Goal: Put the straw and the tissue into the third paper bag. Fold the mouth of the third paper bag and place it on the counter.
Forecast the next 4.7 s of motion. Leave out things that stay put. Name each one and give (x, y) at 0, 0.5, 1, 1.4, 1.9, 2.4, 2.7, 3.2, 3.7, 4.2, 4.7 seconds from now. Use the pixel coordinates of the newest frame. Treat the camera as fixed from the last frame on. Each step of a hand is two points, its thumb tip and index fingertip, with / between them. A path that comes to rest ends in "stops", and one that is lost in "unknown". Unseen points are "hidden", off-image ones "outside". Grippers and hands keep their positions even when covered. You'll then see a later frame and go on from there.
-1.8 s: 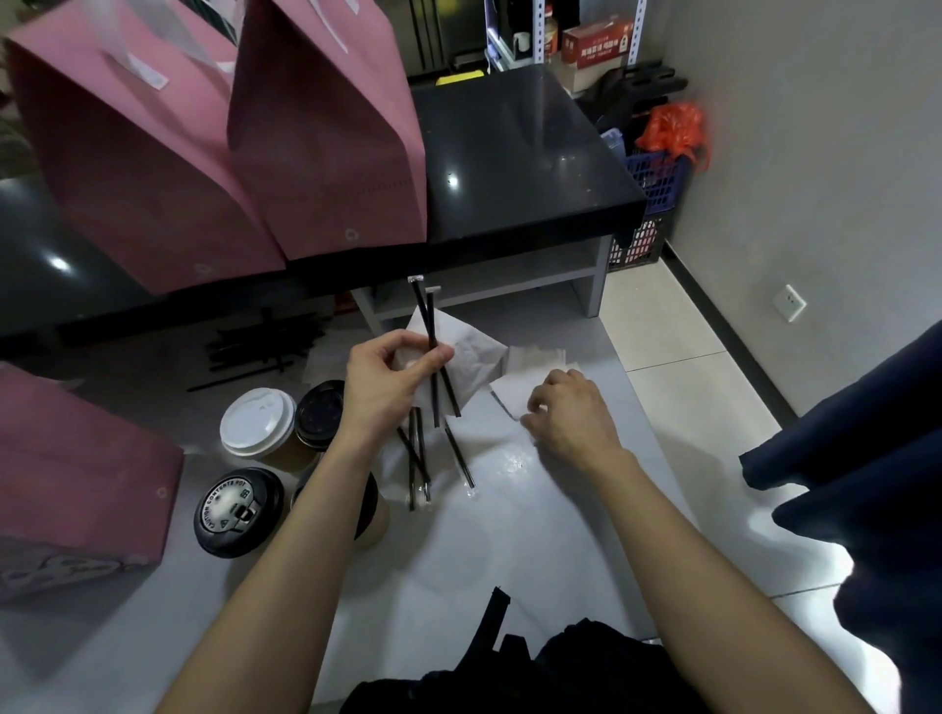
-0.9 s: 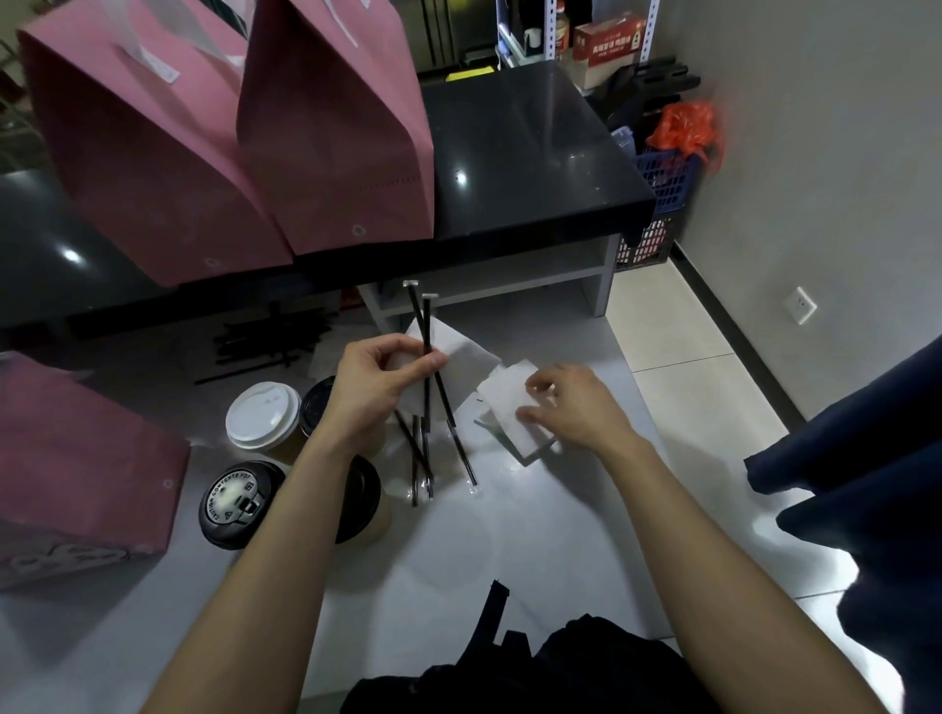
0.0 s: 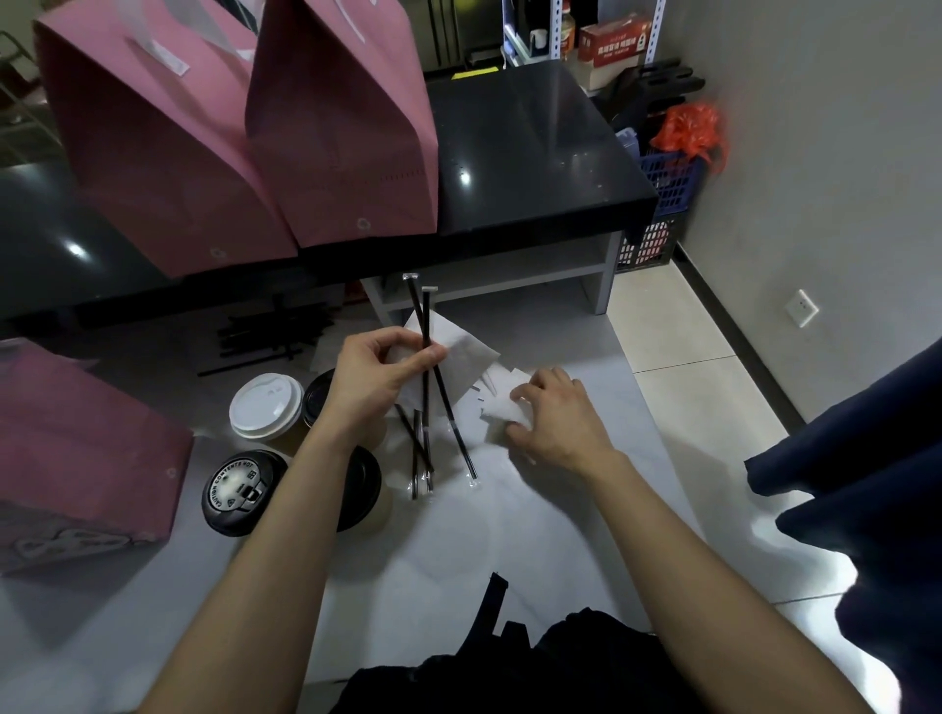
pair of wrapped black straws: (427, 347) (473, 363) (421, 341) (314, 333) outside outside outside hidden hidden hidden hidden
white tissues: (458, 353) (506, 373) (459, 362) (320, 328) outside outside outside hidden hidden hidden hidden
pink paper bag with white handles: (84, 456) (84, 456) (84, 456) (84, 456) (84, 456) (84, 456) outside outside (14, 468) (21, 454) (46, 460)
left hand: (444, 350)/(434, 350) (489, 382)/(479, 366) (435, 351)/(426, 341) (313, 311)/(318, 325) outside outside outside outside outside outside outside
right hand: (508, 424)/(519, 400) (550, 318)/(546, 336) (472, 331)/(462, 339) (308, 352)/(322, 334) (4, 298)/outside outside outside outside outside/(42, 428) outside/(61, 384) (16, 501)/(59, 448)

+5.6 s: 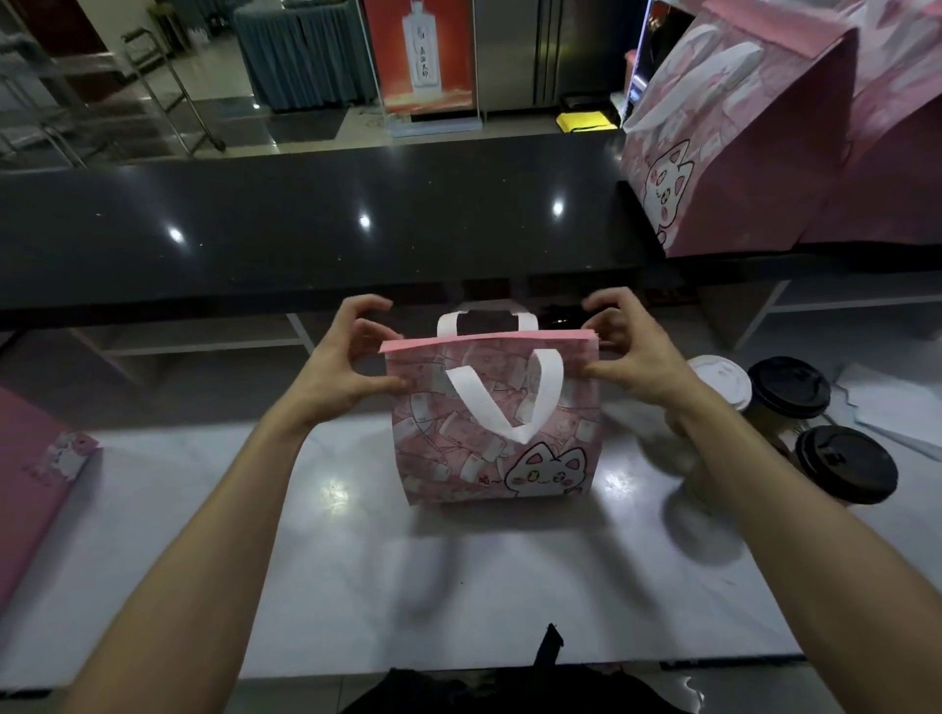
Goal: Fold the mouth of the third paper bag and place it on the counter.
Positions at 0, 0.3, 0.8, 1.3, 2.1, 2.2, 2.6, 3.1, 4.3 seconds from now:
left hand: (410, 388)/(390, 318) (415, 382)/(408, 352) (436, 388)/(419, 358) (419, 367)/(395, 329) (416, 357)/(407, 339) (419, 347)/(403, 339) (405, 372)/(410, 331) (416, 383)/(411, 344) (455, 364)/(448, 353)
right hand: (567, 373)/(580, 317) (565, 372)/(575, 326) (558, 359)/(584, 349) (549, 370)/(560, 352) (561, 350)/(551, 343) (559, 348)/(541, 332) (559, 346)/(541, 343) (562, 359)/(522, 328) (516, 363)/(525, 353)

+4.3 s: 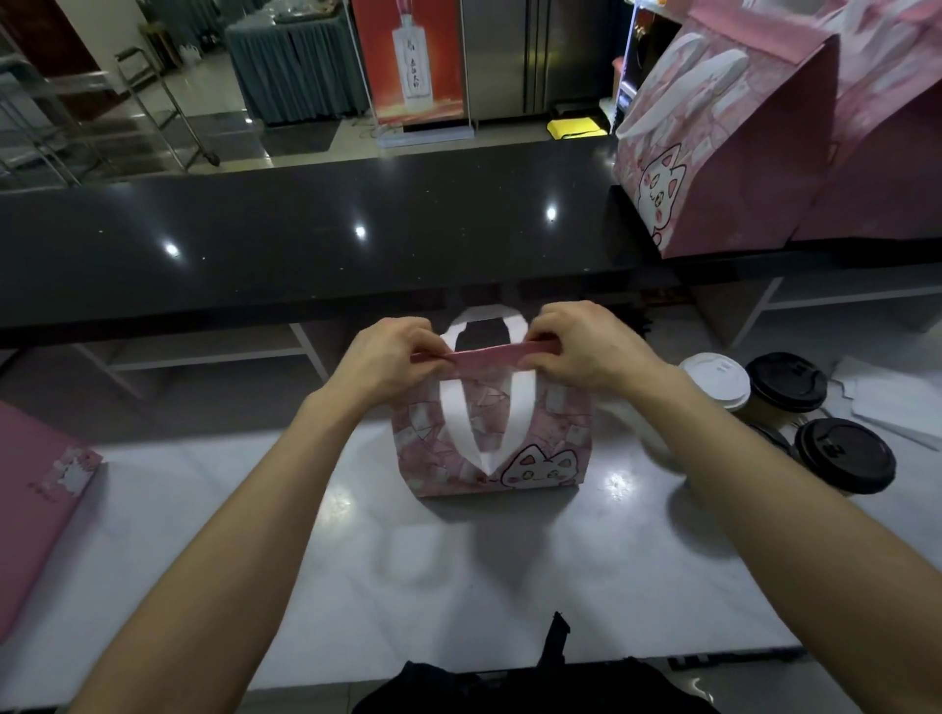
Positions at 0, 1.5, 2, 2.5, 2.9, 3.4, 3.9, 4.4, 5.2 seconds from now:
pink paper bag with white handles: (492, 417) (470, 421) (452, 428) (450, 387) (480, 443) (471, 459) (479, 455) (481, 457) (472, 490)
left hand: (459, 368)/(452, 357) (461, 540)/(419, 420) (419, 535)/(397, 429) (426, 519)/(402, 393) (341, 498)/(371, 509) (475, 398)/(485, 365) (482, 395)/(472, 389) (432, 385)/(437, 384) (338, 438)/(345, 418)
right hand: (519, 364)/(527, 355) (510, 441)/(514, 407) (481, 543)/(510, 413) (492, 495)/(506, 360) (573, 479)/(576, 415) (521, 391)/(524, 379) (502, 397)/(485, 398) (529, 397)/(534, 390) (574, 447)/(561, 453)

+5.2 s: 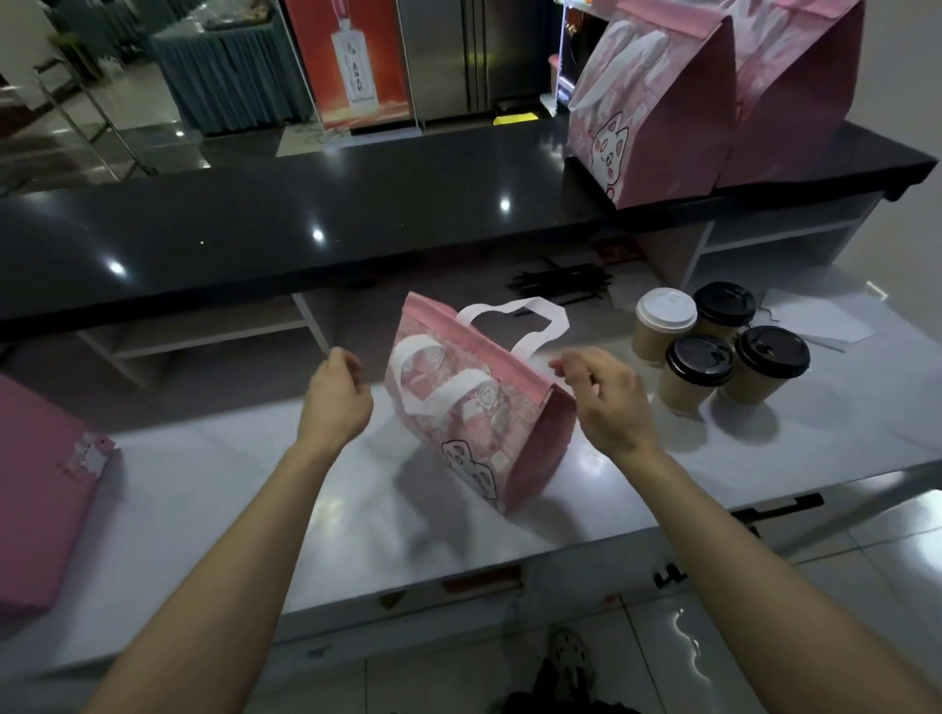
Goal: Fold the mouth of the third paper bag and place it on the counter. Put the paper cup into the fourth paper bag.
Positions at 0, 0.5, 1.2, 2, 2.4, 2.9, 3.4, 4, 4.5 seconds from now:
pink paper bag with white handles: (483, 405) (455, 406) (483, 217) (527, 152) (535, 146) (532, 146) (529, 136) stops
pink paper bag with white handles: (44, 486) (44, 486) (44, 486) (44, 486) (44, 486) (44, 486) (44, 486) (44, 486) outside
left hand: (353, 389)/(356, 372) (432, 508)/(391, 413) (460, 312)/(430, 196) (536, 212)/(497, 114) (549, 206)/(514, 109) (542, 213)/(491, 127) (384, 359)/(362, 323) outside outside
right hand: (564, 352)/(551, 369) (476, 507)/(503, 395) (538, 306)/(549, 195) (588, 274)/(589, 243) (585, 314)/(582, 289) (587, 316)/(584, 288) (472, 337)/(462, 302) (23, 491)/(31, 443) outside

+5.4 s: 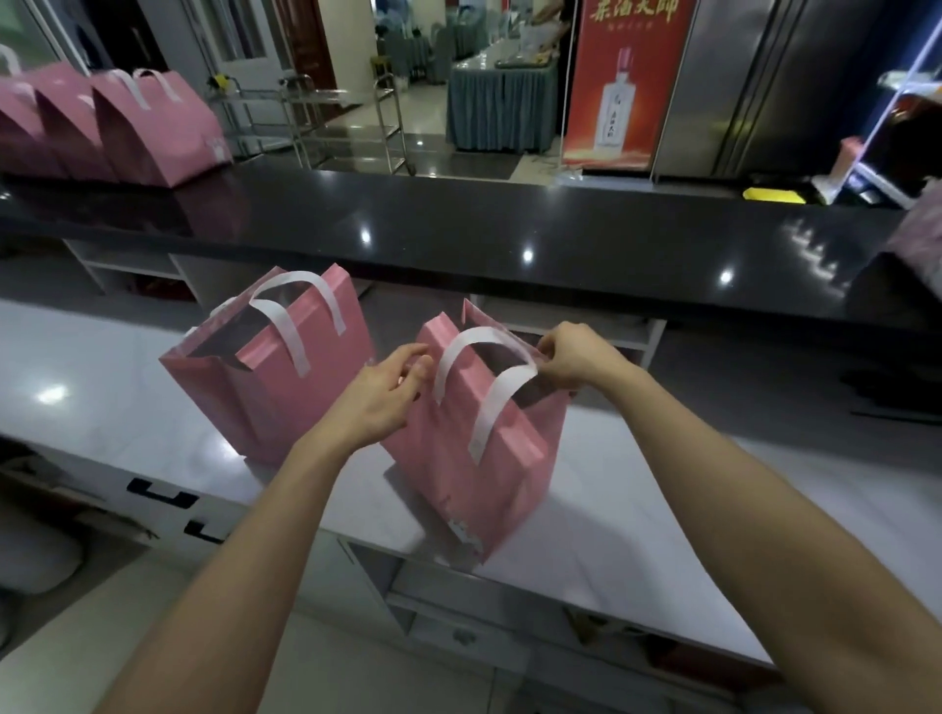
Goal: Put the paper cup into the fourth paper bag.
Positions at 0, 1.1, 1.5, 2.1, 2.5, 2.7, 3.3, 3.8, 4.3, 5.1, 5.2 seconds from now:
pink paper bag with white handles: (478, 434) outside outside outside outside outside outside outside outside outside outside
paper cup with white lid: outside outside outside outside outside outside (933, 453) (913, 467) (890, 457) hidden hidden
left hand: (431, 355)/(431, 347) outside/(935, 417) outside outside outside/(939, 361) outside/(922, 348) outside outside outside outside outside
right hand: (532, 378)/(540, 377) outside outside outside outside outside outside/(915, 409) outside/(864, 409) (938, 478)/(858, 407) outside outside

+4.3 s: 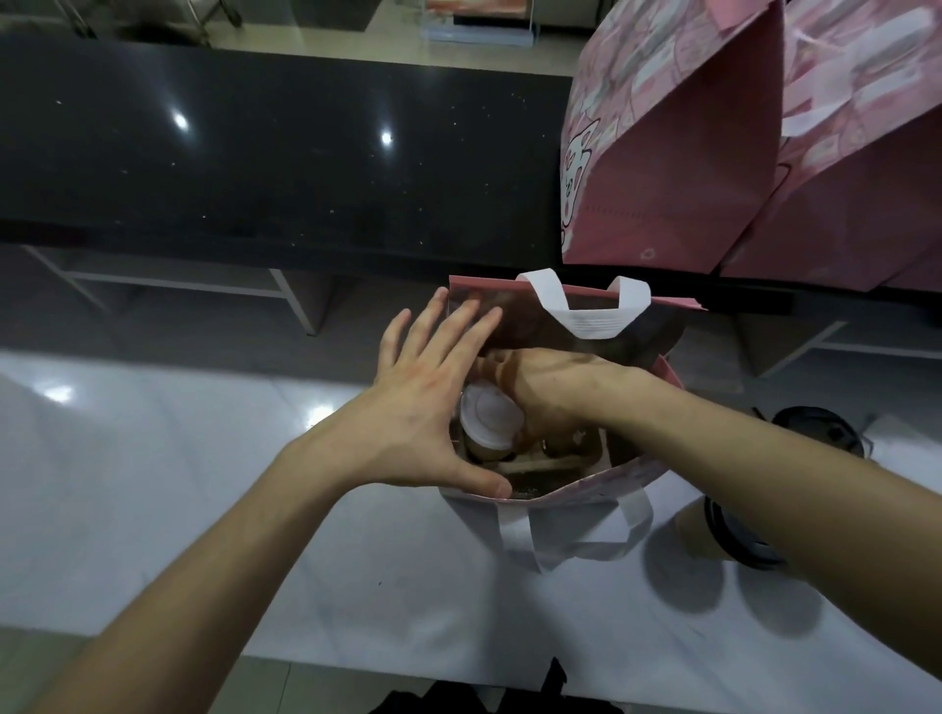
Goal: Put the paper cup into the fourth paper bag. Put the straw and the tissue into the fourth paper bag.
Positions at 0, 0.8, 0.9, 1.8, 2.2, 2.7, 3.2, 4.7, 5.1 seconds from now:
pink paper bag with white handles: (556, 412) (555, 423) (560, 422) (562, 407) (561, 405) (557, 403) (551, 416) (652, 427) (652, 427)
paper cup with white lid: (490, 421) hidden hidden (516, 402) stops
paper cup with black lid: (733, 530) (733, 530) (736, 523) (619, 365) (577, 394) (559, 417) (603, 412) hidden hidden
pair of wrapped black straws: hidden hidden (923, 525) hidden hidden hidden hidden (905, 441) (935, 422)
left hand: (517, 482)/(496, 302) (657, 400)/(655, 351) (686, 411)/(687, 365) (555, 442)/(554, 283) (557, 485)/(559, 295) (561, 482)/(552, 289) (598, 402)/(587, 367) outside/(907, 410) outside/(931, 417)
right hand: (514, 448)/(467, 365) (757, 451)/(730, 408) (730, 524)/(731, 449) (606, 405)/(595, 303) (599, 400)/(557, 329) (570, 457)/(562, 376) (733, 360)/(712, 328) (919, 455)/(927, 471) (934, 469)/(931, 468)

